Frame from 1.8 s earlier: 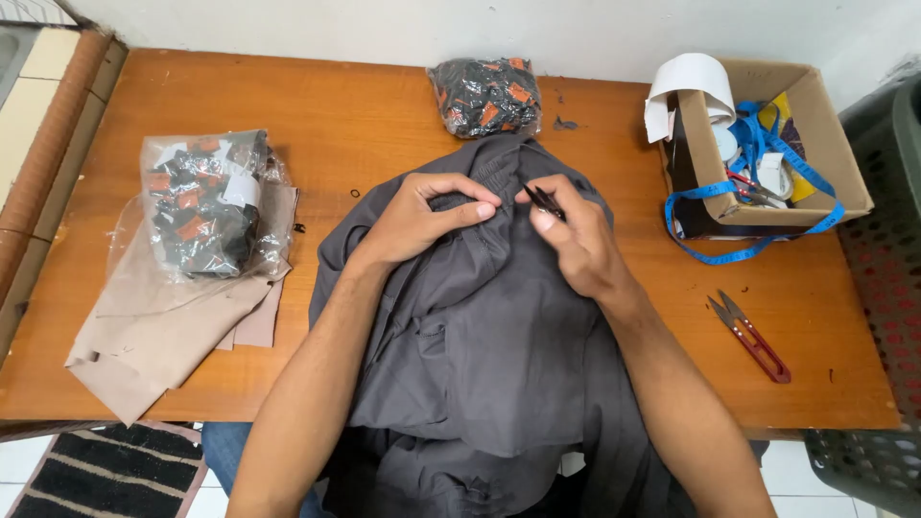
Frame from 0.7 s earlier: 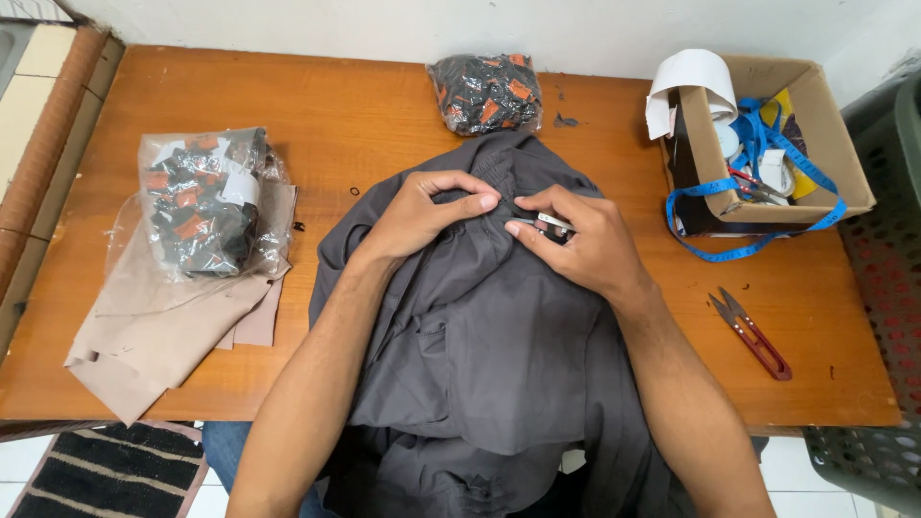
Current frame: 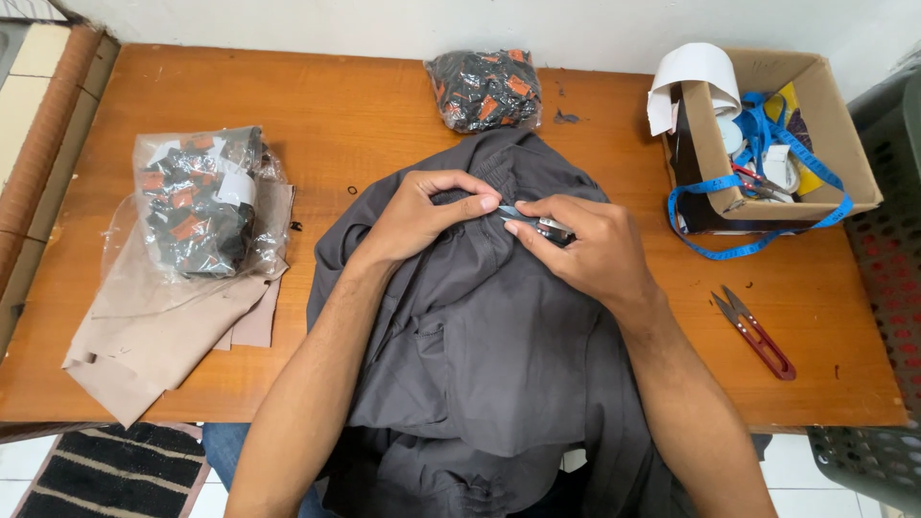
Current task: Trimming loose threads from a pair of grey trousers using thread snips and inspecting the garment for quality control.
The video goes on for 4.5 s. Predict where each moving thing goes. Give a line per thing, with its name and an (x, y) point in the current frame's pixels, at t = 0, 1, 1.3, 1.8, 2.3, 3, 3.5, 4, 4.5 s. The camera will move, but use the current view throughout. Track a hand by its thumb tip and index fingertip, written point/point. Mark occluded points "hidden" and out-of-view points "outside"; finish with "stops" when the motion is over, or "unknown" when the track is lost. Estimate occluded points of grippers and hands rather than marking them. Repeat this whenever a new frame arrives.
black thread snips: (538, 223) (547, 209) (544, 213) (542, 203) (546, 211) (547, 225) (549, 227) (557, 218) (548, 225)
left hand: (498, 201)/(499, 192) (504, 249)/(507, 230) (501, 232)/(503, 217) (491, 228)/(491, 195) (497, 216)/(498, 206) (499, 214)/(500, 207) (503, 217)/(503, 210) (501, 217)/(500, 209) (495, 218)/(493, 209)
right hand: (517, 224)/(521, 207) (523, 212)/(523, 198) (513, 235)/(521, 193) (511, 221)/(521, 178) (513, 223)/(522, 183) (524, 230)/(524, 210) (526, 230)/(527, 216) (536, 230)/(534, 200) (525, 230)/(527, 210)

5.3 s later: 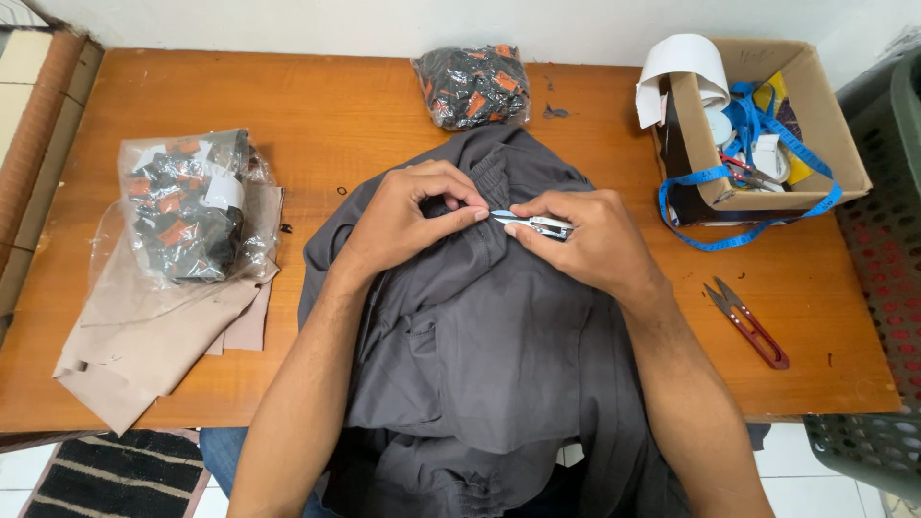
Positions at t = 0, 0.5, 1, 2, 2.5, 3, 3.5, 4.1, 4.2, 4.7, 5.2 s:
grey trousers: (468, 325) (469, 327) (469, 330) (470, 307) (479, 313) (481, 320) (479, 323) (496, 319) (497, 317) (497, 321) (491, 324)
black thread snips: (535, 223) (569, 201) (566, 179) (595, 165) (610, 156) (606, 166) (606, 174) (707, 142) (726, 143) (648, 157) (596, 195)
left hand: (488, 215)/(488, 209) (481, 211)/(481, 204) outside (444, 161)/(469, 164) (481, 189)/(490, 185) (455, 210)/(477, 193) (465, 220)/(457, 200) (491, 257)/(463, 239) (485, 238)/(461, 235) (511, 201)/(513, 199) (505, 214)/(493, 231)
right hand: (512, 228)/(512, 210) (537, 200)/(541, 173) (547, 169)/(553, 156) (549, 171)/(579, 169) (567, 163)/(595, 160) (551, 198)/(593, 173) (551, 209)/(592, 183) (644, 150)/(691, 140) (667, 147)/(717, 138) (587, 187)/(638, 164) (528, 237)/(580, 203)

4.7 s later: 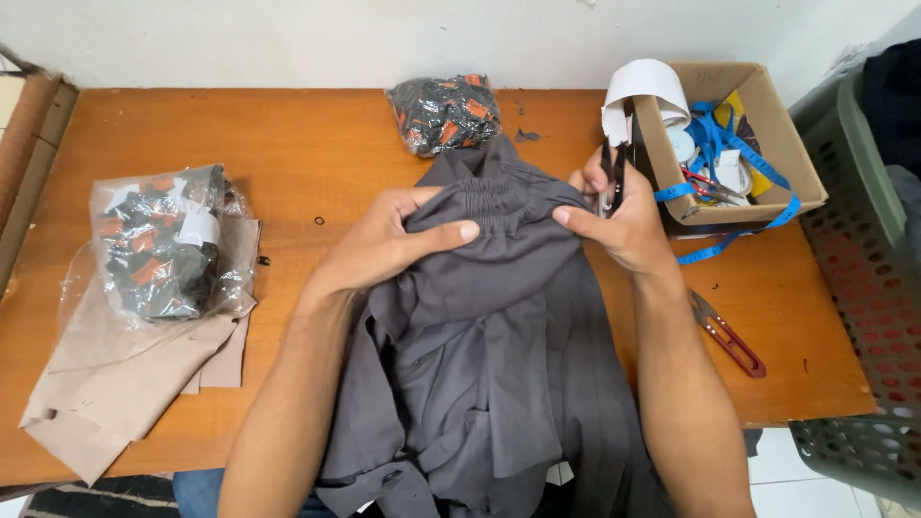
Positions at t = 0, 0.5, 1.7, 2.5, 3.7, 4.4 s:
black thread snips: (612, 178) (562, 219) (581, 214) (544, 245) (530, 238) (523, 239)
left hand: (478, 230)/(480, 227) (475, 241)/(464, 258) (494, 264)/(501, 219) (480, 249)/(479, 185) (481, 245)/(473, 182) (482, 248)/(479, 187)
right hand: (556, 209)/(603, 185) (499, 261)/(548, 227) (517, 259)/(568, 225) (499, 242)/(502, 205) (499, 226)/(500, 203) (508, 225)/(499, 218)

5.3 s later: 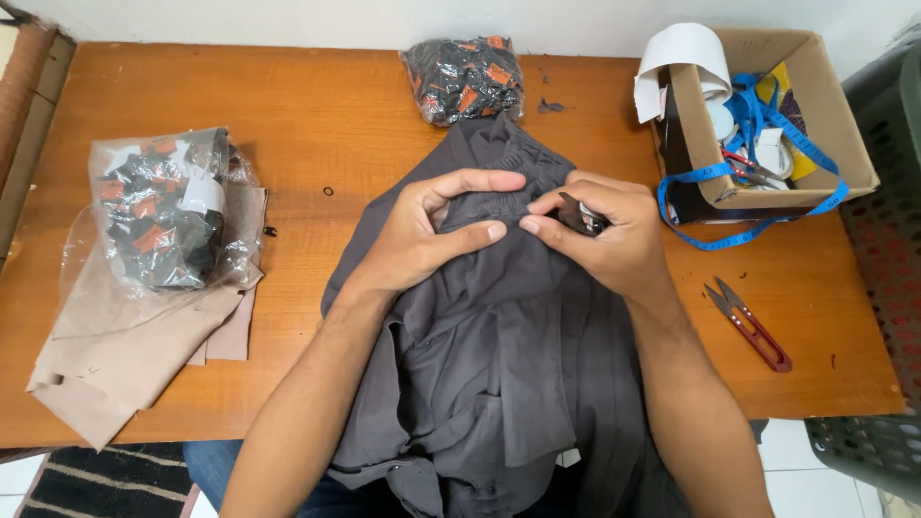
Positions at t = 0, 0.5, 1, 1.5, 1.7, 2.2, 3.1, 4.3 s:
black thread snips: (578, 216) (586, 239) (591, 242) (576, 243) (585, 232) (576, 236) (584, 244) (574, 239)
left hand: (504, 228)/(515, 174) (501, 243)/(519, 201) (514, 256)/(533, 198) (517, 250)/(535, 200) (509, 237)/(524, 210) (516, 239)/(531, 189) (514, 239)/(526, 213) (522, 242)/(533, 188)
right hand: (525, 219)/(534, 211) (526, 239)/(534, 233) (546, 246)/(556, 216) (537, 237)/(539, 240) (546, 233)/(550, 236) (534, 221)/(538, 208) (527, 254)/(547, 201) (562, 220)/(561, 205)

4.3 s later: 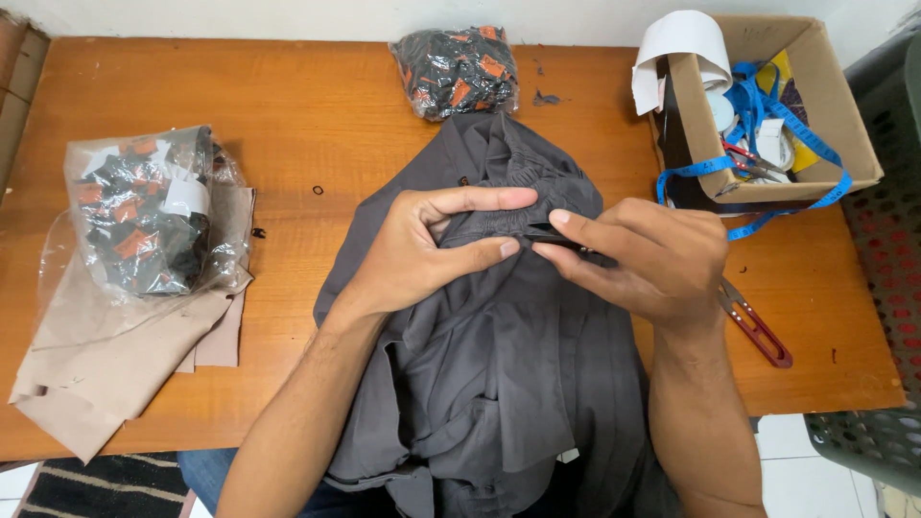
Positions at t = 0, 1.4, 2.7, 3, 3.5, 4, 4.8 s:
black thread snips: (570, 240) (598, 219) (593, 231) (574, 227) (568, 230) (573, 231) (558, 226)
left hand: (516, 244)/(527, 188) (522, 243)/(524, 227) (514, 232)/(518, 200) (510, 229)/(513, 198) (511, 226)/(513, 206) stops
right hand: (558, 220)/(557, 205) (540, 221)/(552, 217) (532, 231)/(534, 206) (533, 221)/(534, 195) (537, 225)/(534, 201) stops

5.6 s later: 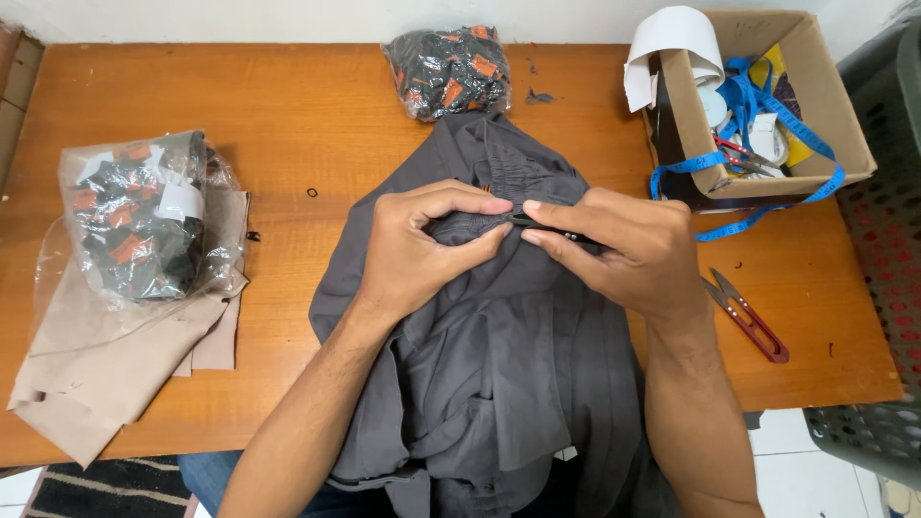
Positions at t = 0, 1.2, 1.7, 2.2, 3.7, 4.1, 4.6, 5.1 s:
grey trousers: (472, 331) (473, 332) (474, 332) (476, 336) (499, 361) (502, 357) (487, 341) (467, 343)
black thread snips: (555, 230) (548, 227) (549, 227) (570, 223) (650, 212) (652, 221) (599, 230) (566, 246)
left hand: (505, 227)/(507, 209) (506, 231)/(508, 210) (506, 232)/(508, 214) (518, 235)/(512, 216) (465, 292)/(473, 278) (499, 227)/(491, 251) (493, 243)/(488, 224) (489, 249)/(492, 228)
right hand: (533, 223)/(523, 206) (531, 222)/(522, 208) (534, 220)/(524, 215) (533, 232)/(534, 213) (553, 256)/(645, 240) (543, 242)/(647, 234) (532, 240)/(586, 234) (511, 259)/(518, 221)

